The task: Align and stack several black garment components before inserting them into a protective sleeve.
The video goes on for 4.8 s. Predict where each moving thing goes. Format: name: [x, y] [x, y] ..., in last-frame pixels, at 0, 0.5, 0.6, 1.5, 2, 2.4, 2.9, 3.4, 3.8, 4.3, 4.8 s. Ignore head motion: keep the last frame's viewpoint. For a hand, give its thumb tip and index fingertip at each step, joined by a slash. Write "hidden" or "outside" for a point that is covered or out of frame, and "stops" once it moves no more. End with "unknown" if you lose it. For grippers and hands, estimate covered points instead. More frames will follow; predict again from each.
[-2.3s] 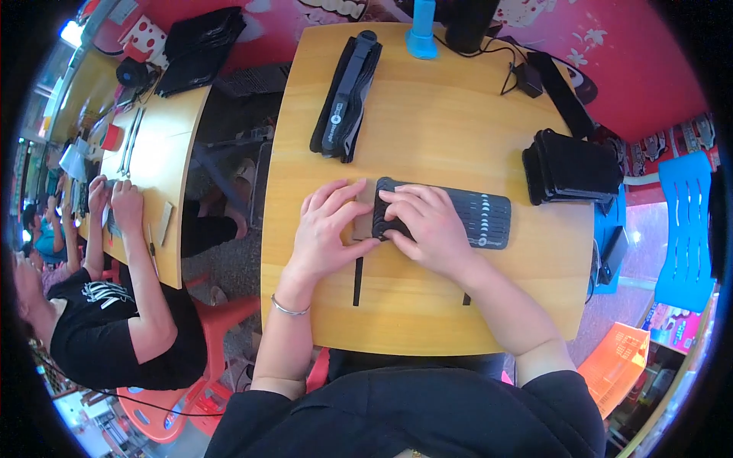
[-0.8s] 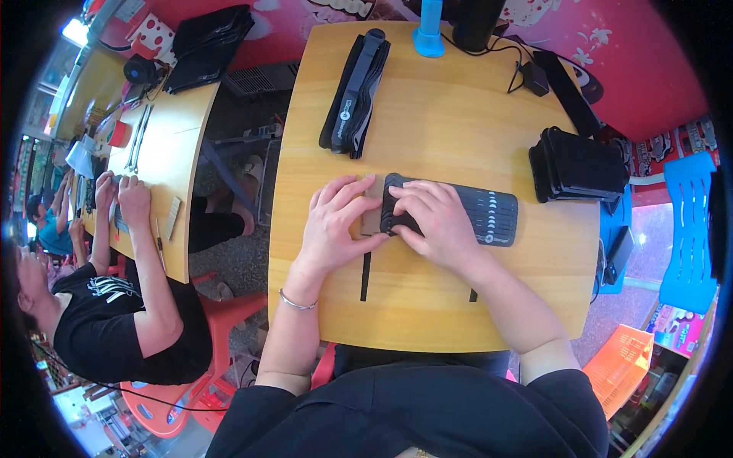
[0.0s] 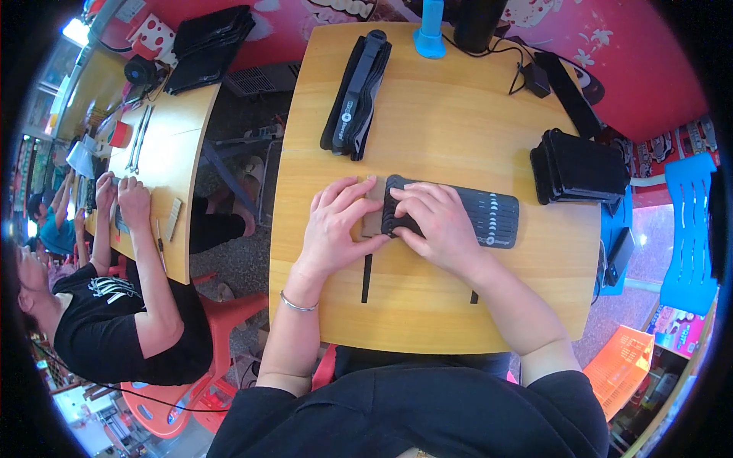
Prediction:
fanned stack of black straps with white logos: [450, 212] [450, 212] [450, 213] [448, 223] [444, 231] [443, 247] [457, 215] [450, 215] [447, 210] [448, 208] [444, 200]
small brown cardboard strip: [373, 210] [373, 210] [373, 212] [367, 188] [360, 186] [446, 193] [551, 210] [461, 159] stops
left hand: [384, 233]/[380, 204] [384, 233]/[381, 204] [384, 233]/[379, 204] [374, 212]/[371, 198] [351, 197]/[360, 185] [425, 209]/[436, 199] [425, 213]/[423, 174] [416, 214]/[405, 166] [410, 211]/[389, 161] [402, 200]/[379, 149] [394, 186]/[394, 170]

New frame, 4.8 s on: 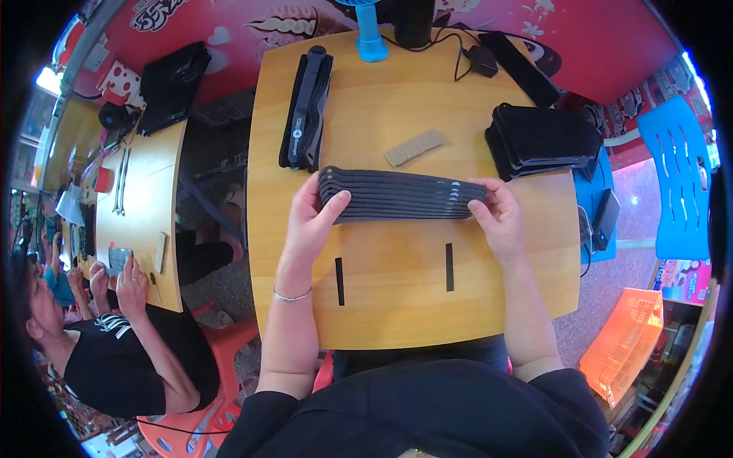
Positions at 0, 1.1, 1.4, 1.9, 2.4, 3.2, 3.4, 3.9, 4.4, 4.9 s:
fanned stack of black straps with white logos: [403, 196] [417, 198] [416, 197] [417, 197] [416, 197] [413, 190] [411, 197] [410, 196] [411, 196] [421, 206]
left hand: [351, 190]/[349, 175] [377, 211]/[370, 177] [377, 208]/[370, 177] [376, 208]/[371, 178] [376, 207]/[369, 177] [371, 204]/[367, 175] [372, 212]/[366, 184] [358, 193]/[361, 177] [345, 174]/[365, 168] [352, 194]/[366, 182]
right hand: [470, 200]/[474, 175] [475, 187]/[473, 167] [475, 186]/[472, 177] [474, 187]/[473, 176] [475, 187]/[471, 177] [450, 205]/[464, 179] [449, 212]/[461, 191] [455, 203]/[459, 190] [485, 186]/[467, 199] [496, 192]/[478, 194]

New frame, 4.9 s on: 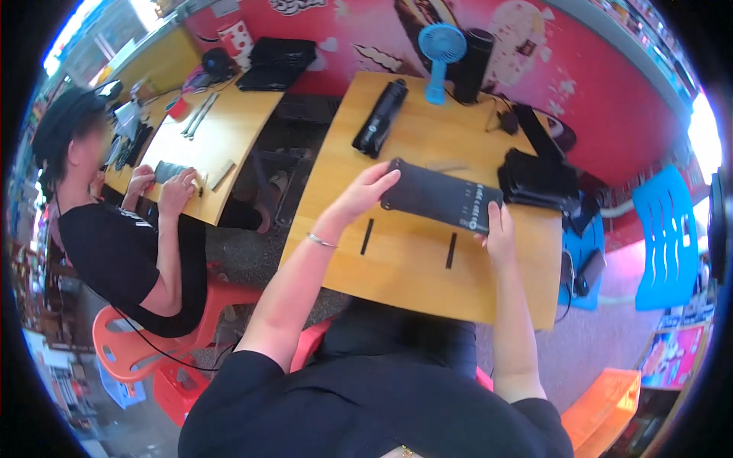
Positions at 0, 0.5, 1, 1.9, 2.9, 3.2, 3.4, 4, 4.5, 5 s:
fanned stack of black straps with white logos: [442, 197] [447, 271] [439, 291] [439, 222] [440, 227] [435, 205] [432, 203] [432, 205] [430, 207] [433, 235]
left hand: [401, 171]/[410, 171] [380, 257]/[390, 241] [367, 277]/[378, 260] [386, 217]/[386, 214] [391, 218]/[391, 209] [389, 196]/[385, 178] [415, 213]/[416, 180] [428, 229]/[432, 193] [394, 199]/[386, 180] [390, 225]/[386, 192]
right hand: [496, 199]/[484, 204] [520, 268]/[507, 261] [515, 291]/[511, 275] [495, 225]/[497, 209] [490, 226]/[496, 212] [485, 209]/[501, 191] [457, 220]/[476, 190] [451, 220]/[466, 192] [474, 212]/[493, 193] [482, 251]/[503, 221]

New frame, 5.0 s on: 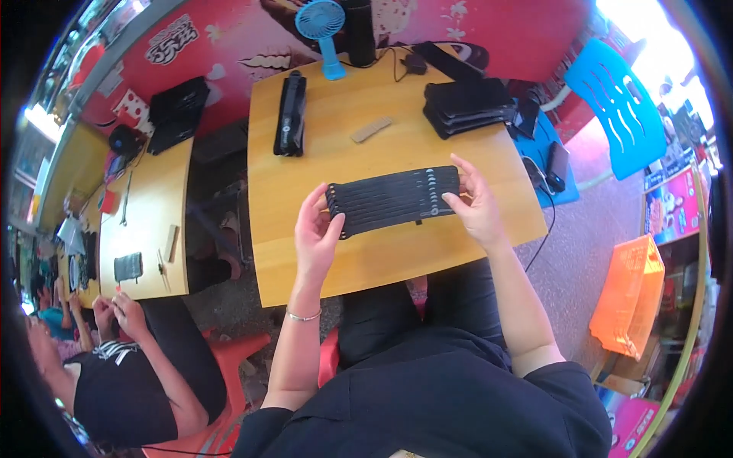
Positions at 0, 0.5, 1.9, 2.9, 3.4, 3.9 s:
fanned stack of black straps with white logos: [393, 200] [442, 192] [455, 224] [450, 222] [451, 222] [482, 164]
left hand: [346, 211]/[328, 181] [376, 207]/[375, 192] [411, 240]/[416, 232] [406, 241]/[409, 225] [410, 238]/[407, 217] [433, 174]/[431, 156]
right hand: [448, 194]/[454, 156] [502, 190]/[503, 182] [500, 216]/[503, 196] [497, 215]/[502, 197] [495, 215]/[503, 196] [532, 162]/[535, 143]

